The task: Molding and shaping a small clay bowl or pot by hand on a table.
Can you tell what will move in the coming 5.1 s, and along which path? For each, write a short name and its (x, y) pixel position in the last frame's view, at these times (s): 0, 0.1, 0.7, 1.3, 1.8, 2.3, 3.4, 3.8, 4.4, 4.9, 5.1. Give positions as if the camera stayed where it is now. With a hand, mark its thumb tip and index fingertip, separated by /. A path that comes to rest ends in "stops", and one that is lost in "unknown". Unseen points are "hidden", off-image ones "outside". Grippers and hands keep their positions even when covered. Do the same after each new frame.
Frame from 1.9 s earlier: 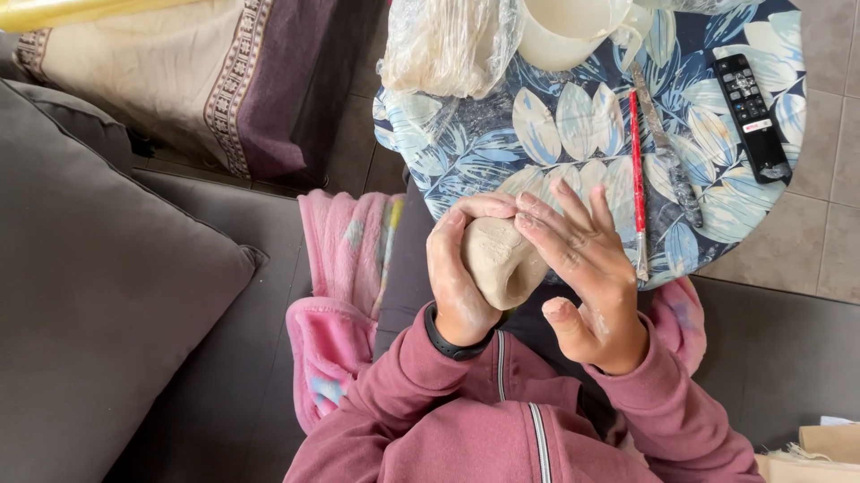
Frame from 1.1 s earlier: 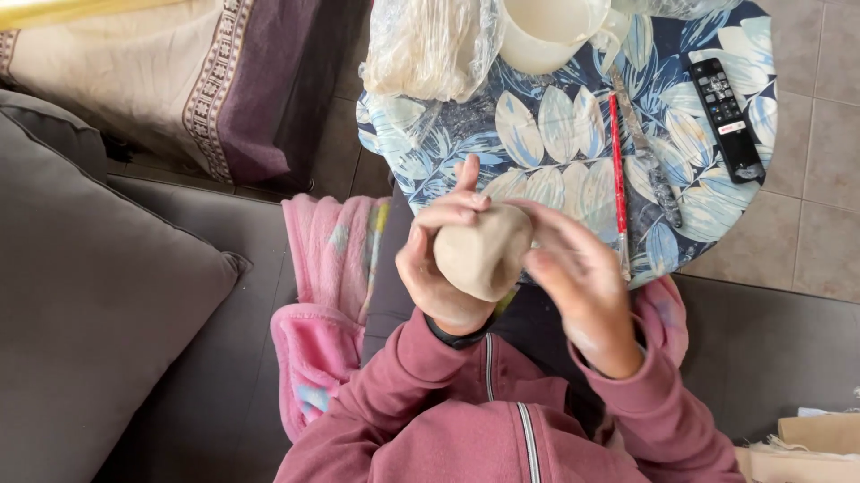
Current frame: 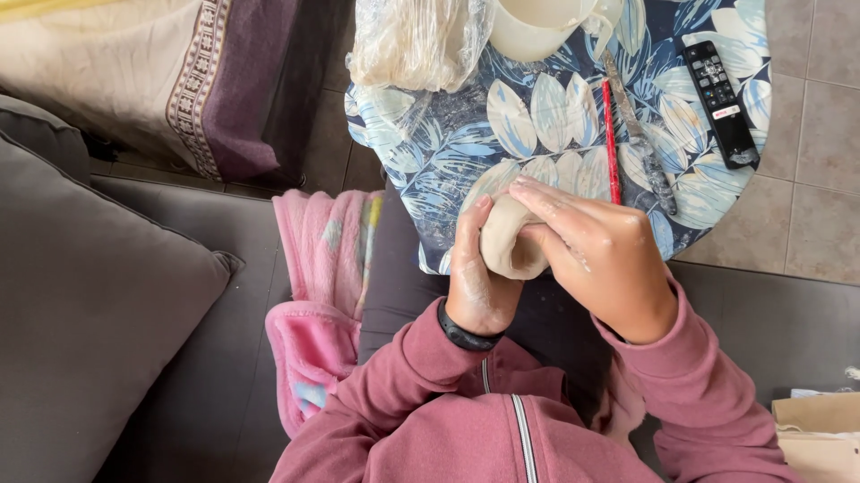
small beige clay pot: (515, 239) (519, 235) (461, 227) (485, 233) (535, 257) (540, 253) (517, 238) (505, 239) (485, 239) (484, 245) (490, 241)
left hand: (477, 204)/(512, 196) (482, 203)/(515, 186) (424, 253)/(438, 200) (443, 211)/(460, 180) (496, 206)/(540, 202) (494, 212)/(539, 184) (479, 195)/(523, 159) (459, 189)/(511, 188) (444, 214)/(475, 179) (447, 223)/(484, 196) (449, 221)/(482, 194)
right hand: (529, 228)/(522, 189) (541, 230)/(525, 185) (514, 308)/(485, 209) (511, 289)/(481, 247) (584, 265)/(519, 231) (606, 287)/(591, 210) (553, 236)/(512, 174) (534, 296)/(477, 233) (581, 257)/(501, 203) (530, 328)/(480, 222) (504, 345)/(464, 263)

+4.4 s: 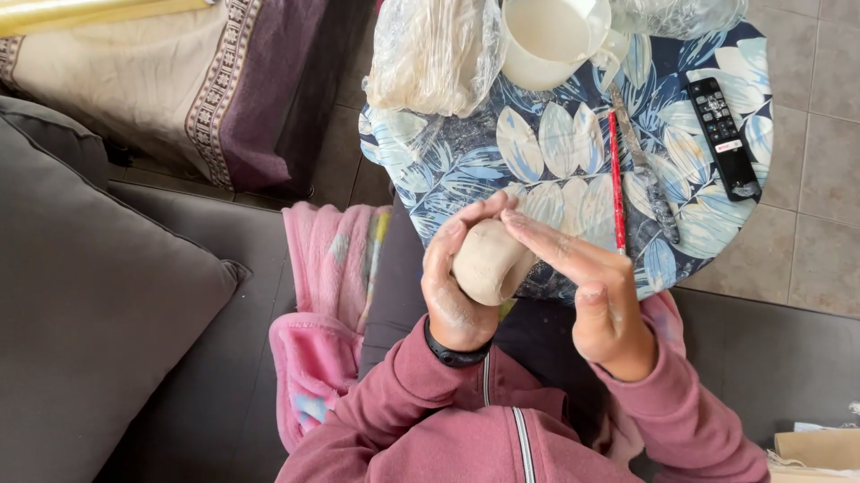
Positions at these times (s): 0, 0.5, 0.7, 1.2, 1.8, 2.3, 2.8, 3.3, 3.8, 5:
small beige clay pot: (493, 262) (492, 268) (498, 264) (484, 276) (500, 274) (480, 269) (465, 304) (450, 236) (511, 270) (513, 271)
left hand: (454, 236)/(485, 202) (457, 244)/(494, 220) (458, 242)/(491, 217) (437, 239)/(470, 221) (458, 251)/(484, 228) (428, 246)/(454, 228) (448, 335)/(458, 304) (403, 209)/(430, 189) (482, 236)/(509, 220) (477, 238)/(504, 197)
right hand: (590, 286)/(511, 228) (537, 353)/(490, 245) (509, 368)/(472, 284) (550, 364)/(520, 289) (513, 396)/(464, 310) (522, 345)/(491, 272) (518, 370)/(466, 310) (600, 309)/(561, 228) (524, 271)/(499, 204) (533, 251)/(497, 235)

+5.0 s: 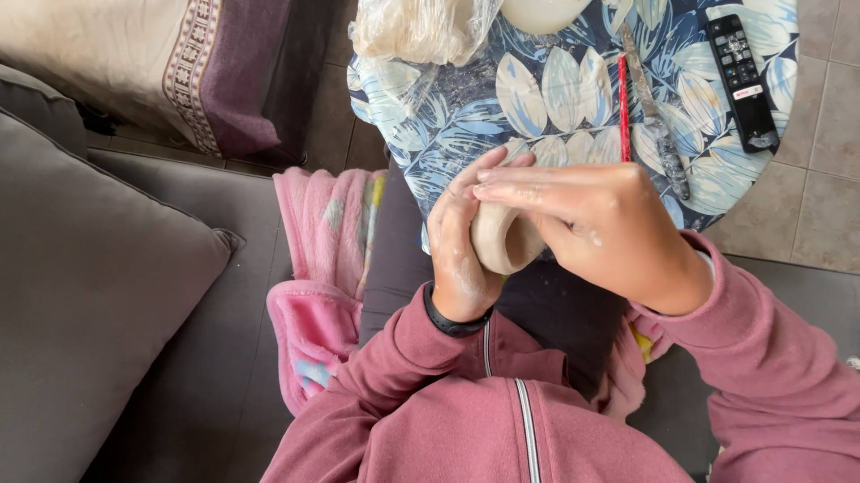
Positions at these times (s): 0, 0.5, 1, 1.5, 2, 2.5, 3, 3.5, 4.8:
small beige clay pot: (509, 232) (469, 231) (512, 221) (484, 234) (498, 228) (481, 228) (482, 246) (486, 252) (504, 242)
left hand: (470, 198)/(500, 152) (423, 239)/(430, 156) (486, 184)/(526, 138) (450, 217)/(480, 176) (454, 204)/(502, 182) (422, 179)/(497, 156) (449, 229)/(482, 168) (472, 237)/(487, 201) (465, 196)/(502, 184)
right hand: (530, 210)/(491, 193) (508, 233)/(493, 158) (547, 218)/(505, 160) (508, 287)/(504, 180) (502, 322)/(457, 262) (577, 330)/(539, 240) (539, 282)/(487, 216) (564, 249)/(490, 188) (497, 252)/(490, 184)

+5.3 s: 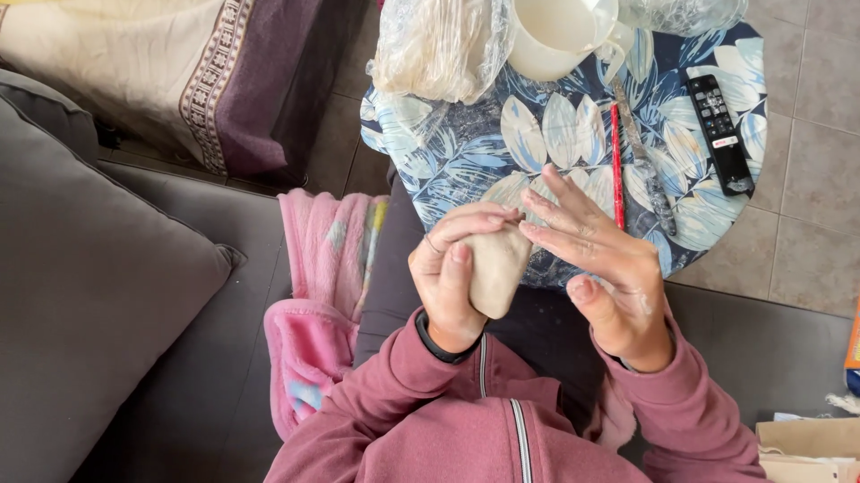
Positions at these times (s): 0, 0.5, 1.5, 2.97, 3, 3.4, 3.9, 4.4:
small beige clay pot: (490, 267) (504, 275) (518, 265) (508, 258) (510, 259) (499, 261) (536, 251) (533, 253)
left hand: (466, 250)/(498, 227) (479, 258)/(508, 238) (485, 231)/(523, 212) (472, 215)/(515, 200) (473, 217)/(515, 201) (459, 239)/(501, 196) (503, 235)/(507, 160) (491, 216)/(537, 200)
right hand: (566, 284)/(521, 232) (612, 304)/(541, 259) (513, 262)/(516, 185) (530, 267)/(506, 237) (530, 267)/(508, 240) (522, 256)/(506, 237) (553, 250)/(550, 191) (564, 249)/(543, 210)

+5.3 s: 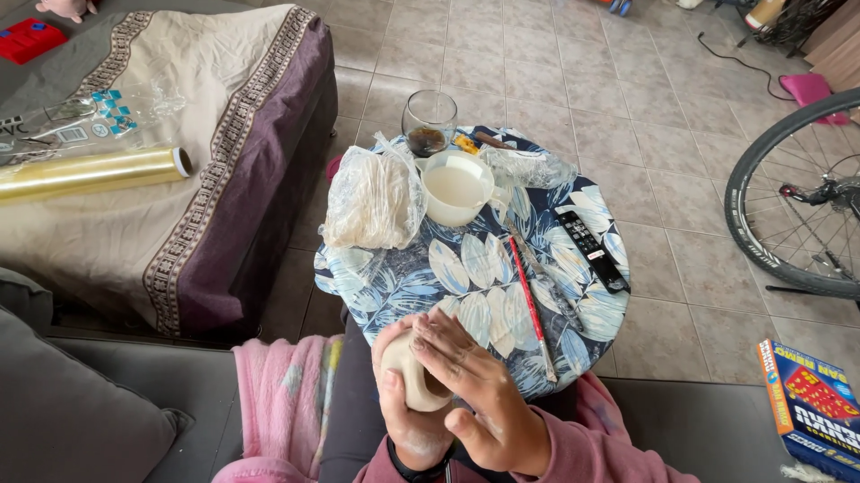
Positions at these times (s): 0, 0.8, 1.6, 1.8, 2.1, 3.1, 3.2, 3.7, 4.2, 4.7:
small beige clay pot: (418, 372) (421, 381) (438, 380) (422, 377) (427, 373) (428, 367) (428, 367) (434, 372) (438, 366) (459, 385)
left hand: (391, 374)/(404, 325) (376, 356)/(404, 337) (404, 365)/(432, 342) (378, 355)/(402, 337) (383, 348)/(410, 330) (388, 356)/(413, 330) (394, 356)/(417, 330) (397, 361)/(420, 335) (398, 339)/(429, 322) (440, 353)/(458, 331)
right hand: (450, 411)/(412, 343) (457, 464)/(423, 418) outside/(426, 414) outside/(429, 425) (518, 436)/(465, 373) (514, 395)/(441, 320) (499, 402)/(435, 324) (457, 450)/(412, 412) (499, 378)/(475, 352) (448, 383)/(445, 356)

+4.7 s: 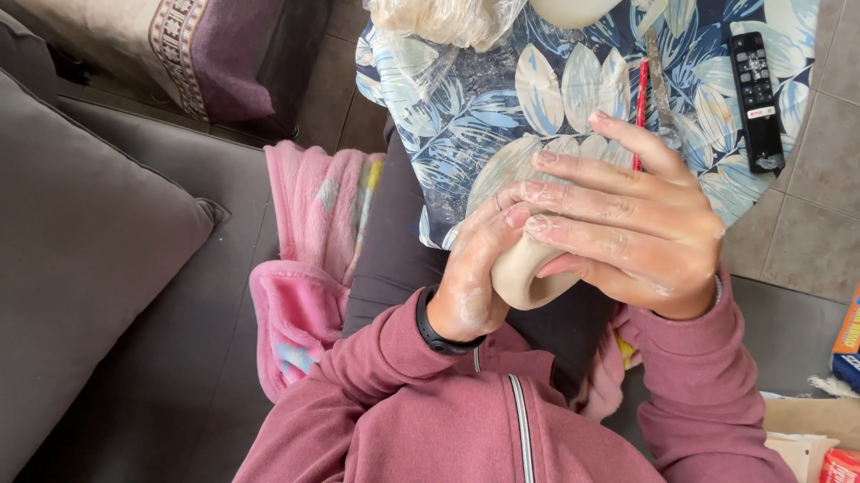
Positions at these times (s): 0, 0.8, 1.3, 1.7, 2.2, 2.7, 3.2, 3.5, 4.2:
small beige clay pot: (535, 266) (500, 288) (495, 212) (492, 227) (520, 240) (531, 240) (512, 235) (516, 241) (487, 239)
left hand: (515, 217)/(548, 191) (485, 318)/(511, 275) (443, 170)/(493, 156) (434, 207)/(471, 170) (481, 213)/(521, 184) (503, 201)/(548, 195) (474, 176)/(524, 173) (473, 205)/(523, 183) (480, 252)/(495, 210)
right hand: (523, 263)/(529, 228) (499, 264)/(544, 170) (555, 272)/(576, 173) (519, 301)/(522, 208) (580, 273)/(542, 179) (512, 317)/(474, 275) (593, 331)/(551, 295) (571, 335)/(538, 249) (572, 311)/(495, 230)

